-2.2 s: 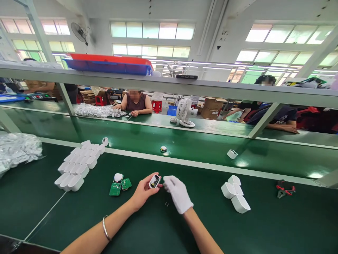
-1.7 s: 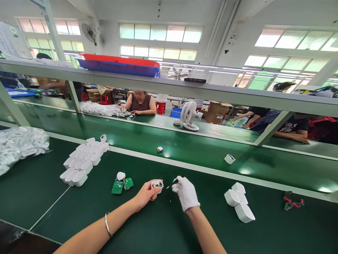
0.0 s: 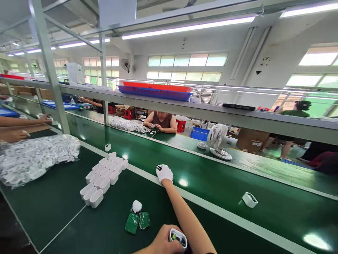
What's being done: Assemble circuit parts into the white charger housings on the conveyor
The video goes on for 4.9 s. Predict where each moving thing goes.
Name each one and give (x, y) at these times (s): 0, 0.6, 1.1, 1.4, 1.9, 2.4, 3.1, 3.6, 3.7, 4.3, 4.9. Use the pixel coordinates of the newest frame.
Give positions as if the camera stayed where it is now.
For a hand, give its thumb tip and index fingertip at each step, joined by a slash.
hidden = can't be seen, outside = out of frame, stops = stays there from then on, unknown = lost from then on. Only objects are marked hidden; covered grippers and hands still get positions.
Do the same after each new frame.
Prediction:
white charger housing with circuit inside: (178, 239) outside outside (198, 253) (196, 250) (196, 251) outside outside outside outside (217, 200)
black tweezers: (159, 168) (234, 240) (230, 251) (221, 248) (219, 246) (223, 251) (217, 248) outside outside stops
circuit board module with white round cap: (160, 168) (186, 220) stops
left hand: (184, 251)/(183, 242) outside/(196, 250) outside outside outside outside outside outside/(191, 253) outside/(193, 249) outside/(194, 239) (174, 237)/(181, 221)
right hand: (157, 168)/(159, 167) (215, 224)/(210, 229) (203, 234)/(203, 235) (198, 235)/(197, 236) (197, 235)/(198, 237) (200, 235)/(204, 240) (195, 232)/(197, 237) (204, 242)/(204, 246) (195, 245)/(194, 233) outside/(182, 245) (210, 191)/(214, 187)

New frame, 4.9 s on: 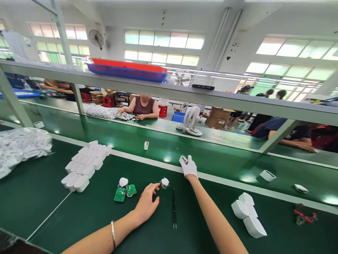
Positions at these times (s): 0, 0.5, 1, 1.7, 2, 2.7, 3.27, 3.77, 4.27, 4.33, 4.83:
white charger housing with circuit inside: (183, 161) (120, 142) stops
circuit board module with white round cap: (165, 183) (165, 183) (165, 183) (166, 182) (174, 190) (162, 204) (161, 202) (160, 204) (168, 202) stops
white charger housing: (240, 210) (240, 210) (204, 201) (159, 191) (155, 193) (157, 198) (157, 199) (159, 202) (167, 196) stops
left hand: (156, 196)/(161, 184) (153, 195)/(158, 185) (155, 197)/(160, 186) (161, 197)/(162, 180) (162, 198)/(160, 185) (156, 193)/(162, 181) (155, 192)/(162, 181) (159, 195)/(166, 190) (169, 215)/(166, 184) (169, 214)/(166, 185) (169, 210)/(169, 194)
right hand: (183, 159)/(186, 156) (197, 183)/(198, 179) unknown

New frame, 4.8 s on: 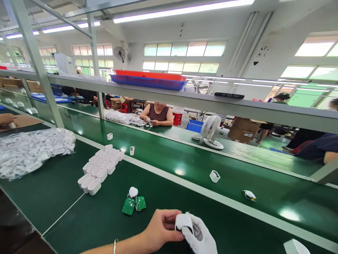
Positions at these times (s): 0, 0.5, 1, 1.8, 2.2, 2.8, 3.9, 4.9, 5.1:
black tweezers: (190, 244) (190, 244) (190, 244) (197, 218) (193, 219) (200, 221) (204, 236) (199, 240) (196, 223)
circuit board module with white round cap: (184, 229) (182, 222) (177, 222) stops
white charger housing: (183, 222) (181, 219) (177, 221) (175, 223) stops
left hand: (185, 242)/(185, 219) (183, 235)/(180, 220) (184, 237)/(183, 217) (176, 234)/(178, 220) (176, 233)/(177, 218) (176, 234)/(178, 228) (176, 234)/(178, 226) (175, 234)/(178, 224) (175, 234)/(177, 227)
right hand: (184, 223)/(185, 212) (180, 228)/(177, 218) (179, 219)/(177, 223) (187, 208)/(190, 214) (184, 209)/(187, 214) (190, 212)/(192, 214) (191, 221)/(190, 227) (187, 226)/(184, 229) (188, 214)/(189, 218)

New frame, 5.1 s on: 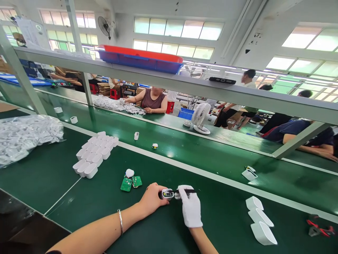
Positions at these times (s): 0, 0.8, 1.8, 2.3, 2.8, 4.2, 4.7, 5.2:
black tweezers: (186, 191) (186, 189) (189, 190) (189, 193) (189, 197) (178, 156) (187, 198) (187, 198)
white charger housing: (168, 195) (167, 195) (168, 194) (166, 195) (168, 195) (133, 134) stops
circuit board module with white round cap: (155, 146) (155, 146) (155, 146) (155, 146) (141, 135) (165, 200) stops
circuit board module with white round cap: (250, 169) (250, 169) (250, 169) (250, 169) (250, 169) (250, 169) (250, 169) (178, 138)
left hand: (168, 202)/(170, 197) (168, 201)/(171, 194) (167, 204)/(170, 192) (143, 140)/(140, 132) (142, 138)/(141, 135) (161, 206)/(170, 191) (161, 208)/(170, 190) (163, 200)/(171, 189)
right hand: (179, 186)/(180, 189) (177, 183)/(178, 186) (185, 182)/(184, 185) (175, 195)/(175, 182) (167, 199)/(161, 189) (182, 160)/(181, 159) (178, 163)/(181, 161) (174, 144)/(177, 143)

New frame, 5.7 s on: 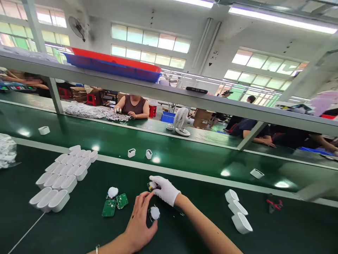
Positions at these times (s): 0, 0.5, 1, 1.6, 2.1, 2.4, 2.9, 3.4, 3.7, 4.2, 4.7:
white charger housing: (242, 223) (242, 224) (151, 206) (149, 198) (150, 202) (152, 205) (151, 206) (153, 209) stops
circuit board module with white round cap: (154, 213) (155, 215) (154, 216) (153, 216) (163, 203) (160, 206) (161, 206) (161, 210) (168, 207) (162, 209) (160, 209)
circuit board module with white round cap: (153, 186) (146, 191) stops
left hand: (150, 219)/(154, 192) (150, 220)/(155, 194) (151, 214)/(153, 195) (151, 205)/(151, 189) (150, 209)/(154, 188) (151, 211)/(156, 192) (149, 209)/(156, 194) (154, 213)/(158, 197) (154, 210)/(158, 194) (155, 213)/(158, 195) (154, 213)/(159, 196)
right hand: (155, 189)/(149, 178) (242, 224)/(242, 220) (155, 218)/(151, 214) (155, 217)/(158, 199) (167, 208)/(166, 198) (165, 210)/(159, 202) (165, 211)/(159, 200) (164, 215)/(163, 195) (170, 213)/(170, 196) (167, 216)/(166, 199) (164, 216)/(162, 198)

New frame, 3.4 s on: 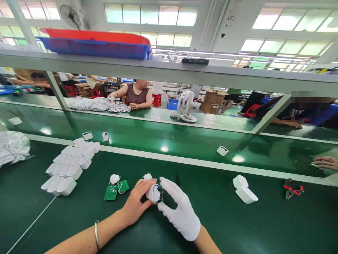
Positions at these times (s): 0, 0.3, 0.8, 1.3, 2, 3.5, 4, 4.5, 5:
black tweezers: (177, 181) (177, 181) (177, 181) (177, 181) (177, 181) (175, 185) (170, 186) (169, 185) (168, 182)
circuit board module with white round cap: (157, 194) (164, 192) (157, 193) (155, 194) stops
left hand: (153, 196)/(157, 182) (153, 194)/(156, 179) (154, 196)/(156, 180) (153, 197)/(157, 182) (158, 204)/(158, 182) (155, 201)/(156, 185) (155, 202)/(157, 193) stops
right hand: (162, 198)/(160, 181) (167, 197)/(167, 181) (164, 200)/(162, 184) (161, 200)/(159, 183) (155, 190)/(154, 190) (171, 178)/(172, 181) (164, 181)/(166, 182) (163, 180)/(165, 181) (163, 175)/(165, 179)

